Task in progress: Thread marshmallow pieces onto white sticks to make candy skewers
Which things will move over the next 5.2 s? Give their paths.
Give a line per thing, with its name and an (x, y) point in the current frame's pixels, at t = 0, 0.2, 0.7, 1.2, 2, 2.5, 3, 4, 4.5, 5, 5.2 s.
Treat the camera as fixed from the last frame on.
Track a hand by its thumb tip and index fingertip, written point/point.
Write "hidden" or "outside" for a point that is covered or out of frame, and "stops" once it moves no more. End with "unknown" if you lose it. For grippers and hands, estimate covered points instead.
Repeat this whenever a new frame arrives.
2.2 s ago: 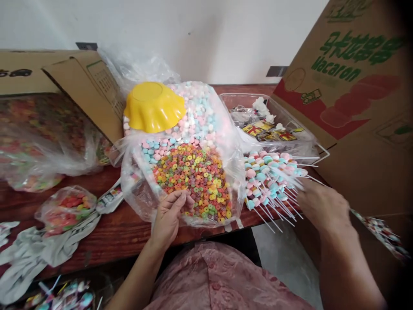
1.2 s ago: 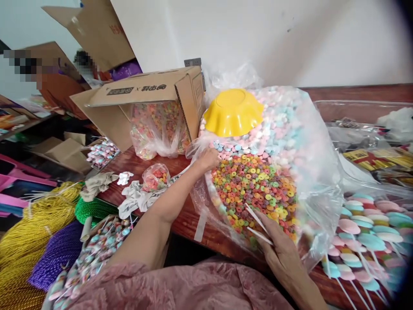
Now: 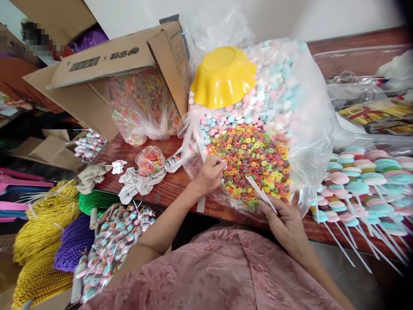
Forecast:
bunch of white sticks: (261, 193) (261, 188) (269, 180) (249, 180) (249, 183) (252, 184) (247, 184) (274, 180) (265, 178) (260, 187) (262, 188)
pink marshmallow: (222, 163) (224, 163) (224, 163) (225, 163) (227, 169) (230, 171) (230, 173) (266, 185) (257, 182) (255, 187) (255, 187)
orange gummy ring: hidden hidden hidden hidden hidden hidden hidden hidden (236, 157) (240, 172) (244, 175)
left hand: (225, 168)/(228, 170) (226, 170)/(229, 169) (228, 167)/(230, 169) (228, 165)/(225, 159) (226, 174)/(232, 170) (229, 178)/(236, 174) (232, 177)/(233, 170) (227, 148)/(227, 146) (238, 159)/(236, 155) (237, 173)/(242, 171) (243, 179)/(249, 177)
right hand: (261, 203)/(253, 198) (263, 200)/(257, 206) (267, 195)/(261, 192) (251, 193)/(254, 202) (247, 196)/(247, 200) (248, 197)/(250, 206) (245, 198)/(247, 208) (270, 193)/(268, 199) (262, 192)/(262, 200) (262, 198)/(263, 202) (263, 200)/(264, 206)

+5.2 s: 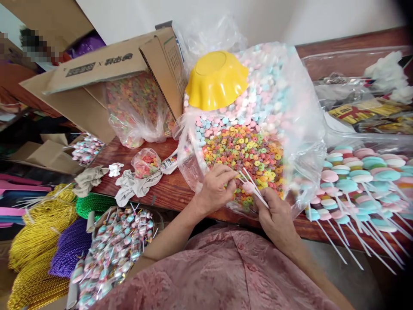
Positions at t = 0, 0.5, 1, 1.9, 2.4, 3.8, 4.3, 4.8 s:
bunch of white sticks: (256, 189) (254, 182) (264, 177) (257, 187) (242, 173) (244, 195) (247, 188) (242, 184)
pink marshmallow: (248, 188) (250, 189) (257, 181) (252, 189) (237, 178) (241, 196) (239, 192) (237, 191)
orange gummy ring: (237, 176) (247, 183) (255, 176) (248, 184) (233, 174) hidden hidden hidden
pink marshmallow: hidden hidden hidden (210, 133) (222, 175) (224, 176) (222, 178) (228, 180)
left hand: (236, 179)/(241, 178) (251, 178)/(250, 183) (209, 134)/(210, 134) (211, 133)/(214, 130) (224, 176)/(224, 169) (223, 183)/(227, 179) (219, 186)/(227, 181) (227, 189)/(235, 187)
right hand: (257, 200)/(258, 206) (252, 196)/(251, 202) (261, 188)/(259, 195) (255, 198)/(254, 201) (241, 187)/(242, 193) (249, 208)/(249, 216) (245, 204)/(247, 213) (239, 197)/(241, 208)

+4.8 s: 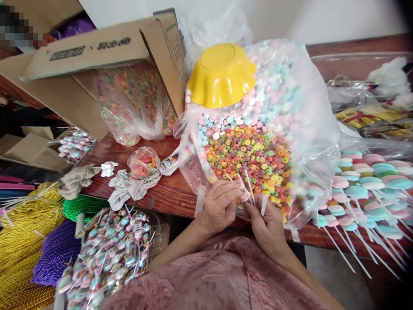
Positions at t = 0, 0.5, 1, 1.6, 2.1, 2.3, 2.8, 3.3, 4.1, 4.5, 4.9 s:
bunch of white sticks: (249, 188) (255, 189) (265, 182) (290, 187) (284, 191) (277, 193) (269, 195) (271, 198) (259, 198) (256, 199) (249, 212)
pink marshmallow: (244, 195) (245, 193) (254, 184) (276, 190) (271, 193) (266, 194) (260, 197) (260, 200) (250, 198) (247, 198) (242, 198)
orange gummy ring: hidden (242, 189) (251, 179) (273, 184) (268, 188) (262, 189) (255, 191) (256, 195) (246, 193) (242, 193) (238, 194)
pink marshmallow: (236, 184) (238, 183) (249, 173) (269, 178) (264, 181) (258, 183) (251, 185) (252, 188) (241, 187) (237, 187) (234, 188)
left hand: (235, 194)/(245, 193) (236, 189)/(243, 186) (239, 178)/(244, 166) (206, 152)/(207, 151) (207, 150)/(210, 152) (208, 155)/(210, 160) (213, 166)/(217, 169) (212, 163)/(219, 162) (232, 180)/(231, 173) (226, 174)/(218, 162) (230, 179)/(223, 166)
right hand: (246, 201)/(248, 214) (252, 203)/(255, 216) (259, 194)/(258, 203) (280, 199)/(276, 206) (275, 205)/(272, 211) (271, 207)/(266, 210) (265, 208)/(265, 218) (267, 213)/(264, 218) (260, 211)/(256, 214) (257, 209)/(254, 217) (253, 212)/(243, 209)

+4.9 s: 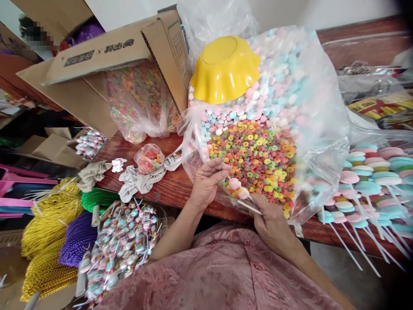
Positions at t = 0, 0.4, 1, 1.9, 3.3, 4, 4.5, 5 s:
bunch of white sticks: (250, 207) (251, 189) (251, 182) (247, 179) (252, 183) (260, 178) (262, 177) (280, 179)
pink marshmallow: (243, 193) (243, 191) (241, 187) (240, 184) (246, 189) (252, 185) (254, 180) (270, 182)
orange gummy ring: (239, 189) (239, 186) (237, 182) (237, 178) (244, 185) (251, 181) (251, 176) (268, 177)
pink marshmallow: (235, 183) (235, 181) (234, 176) (234, 172) (242, 179) (250, 176) (248, 171) (265, 171)
red gummy ring: (228, 170) (230, 168) (229, 162) (234, 159) (239, 171) (249, 169) (246, 165) (262, 166)
left hand: (229, 174)/(223, 161) (225, 170)/(218, 157) (225, 159)/(219, 152) (230, 154)/(229, 156) (236, 161)/(243, 169) (248, 166)/(252, 175) (224, 151)/(232, 151) (205, 135)/(207, 139)
right hand: (254, 207)/(244, 204) (248, 204)/(242, 206) (243, 194)/(244, 207) (240, 191)/(236, 198) (243, 196)/(239, 203) (250, 190)/(244, 193) (256, 190)/(260, 205) (269, 192)/(269, 205)

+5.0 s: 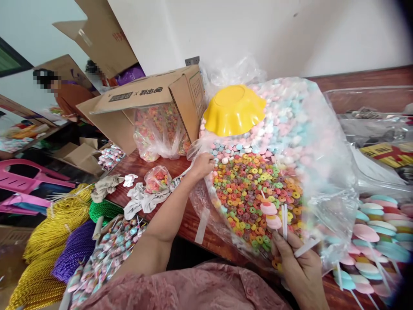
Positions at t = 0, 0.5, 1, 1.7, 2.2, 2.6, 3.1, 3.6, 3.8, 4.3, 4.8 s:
bunch of white sticks: (285, 221) (283, 221) (271, 219) (258, 233) (258, 230) (259, 239) (260, 249) (260, 235) (260, 240) (258, 247) (273, 255)
pink marshmallow: (274, 222) (272, 222) (261, 221) (251, 232) (251, 231) (250, 231) (250, 234) (250, 228) (249, 226) (250, 232) (265, 230)
orange gummy ring: (271, 216) (270, 216) (259, 215) (248, 226) (248, 225) (247, 226) (246, 227) (247, 223) (246, 220) hidden hidden
pink marshmallow: (268, 208) (267, 209) (256, 208) (244, 218) (244, 218) (243, 218) (242, 219) (244, 216) (243, 213) (245, 221) (261, 217)
red gummy ring: (266, 202) (265, 202) (253, 201) (240, 213) (240, 212) (239, 212) (238, 212) (241, 211) (240, 209) hidden hidden
blue marshmallow: hidden hidden (238, 189) (228, 199) (228, 199) (230, 200) (232, 205) (236, 207) (235, 203) (241, 210) (258, 206)
left hand: (212, 162)/(214, 165) (221, 156)/(220, 154) (237, 188)/(237, 181) (231, 205)/(226, 192) (231, 206)/(225, 194) (231, 206)/(227, 195) (232, 210)/(233, 207) (235, 216)/(240, 216) (234, 216)/(232, 199) (254, 201)/(253, 217) (273, 193)/(272, 209)
right hand: (272, 234)/(272, 249) (271, 236)/(270, 248) (263, 233)/(266, 252) (255, 248)/(257, 262) (256, 248)/(255, 260) (256, 247)/(249, 251) (257, 250)/(246, 245) (254, 241)/(252, 254) (253, 240)/(251, 250) (251, 245)/(246, 252) (269, 249)/(263, 258)

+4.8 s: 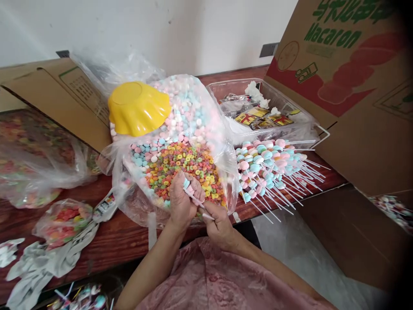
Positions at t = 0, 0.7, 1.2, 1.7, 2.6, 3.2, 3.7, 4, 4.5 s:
bunch of white sticks: (205, 213) (268, 178) hidden hidden (204, 191) (203, 200) (201, 204) (197, 197) (196, 200)
pink marshmallow: (196, 199) (256, 166) hidden hidden hidden hidden hidden hidden hidden
pink marshmallow: (190, 191) (249, 159) hidden hidden hidden hidden hidden hidden hidden
blue marshmallow: (186, 184) (244, 153) hidden hidden hidden hidden hidden hidden hidden
white marshmallow: hidden hidden hidden hidden hidden (159, 168) (164, 172) (168, 187) (169, 197)
left hand: (183, 168)/(191, 181) (174, 193)/(178, 191) (161, 191)/(164, 189) (143, 170)/(147, 169) (144, 156)/(149, 156) (155, 166)/(160, 164) (165, 174)/(168, 169) (173, 191)/(171, 181) (167, 198)/(169, 190)
right hand: (201, 211)/(201, 220) (270, 182)/(268, 182) unknown

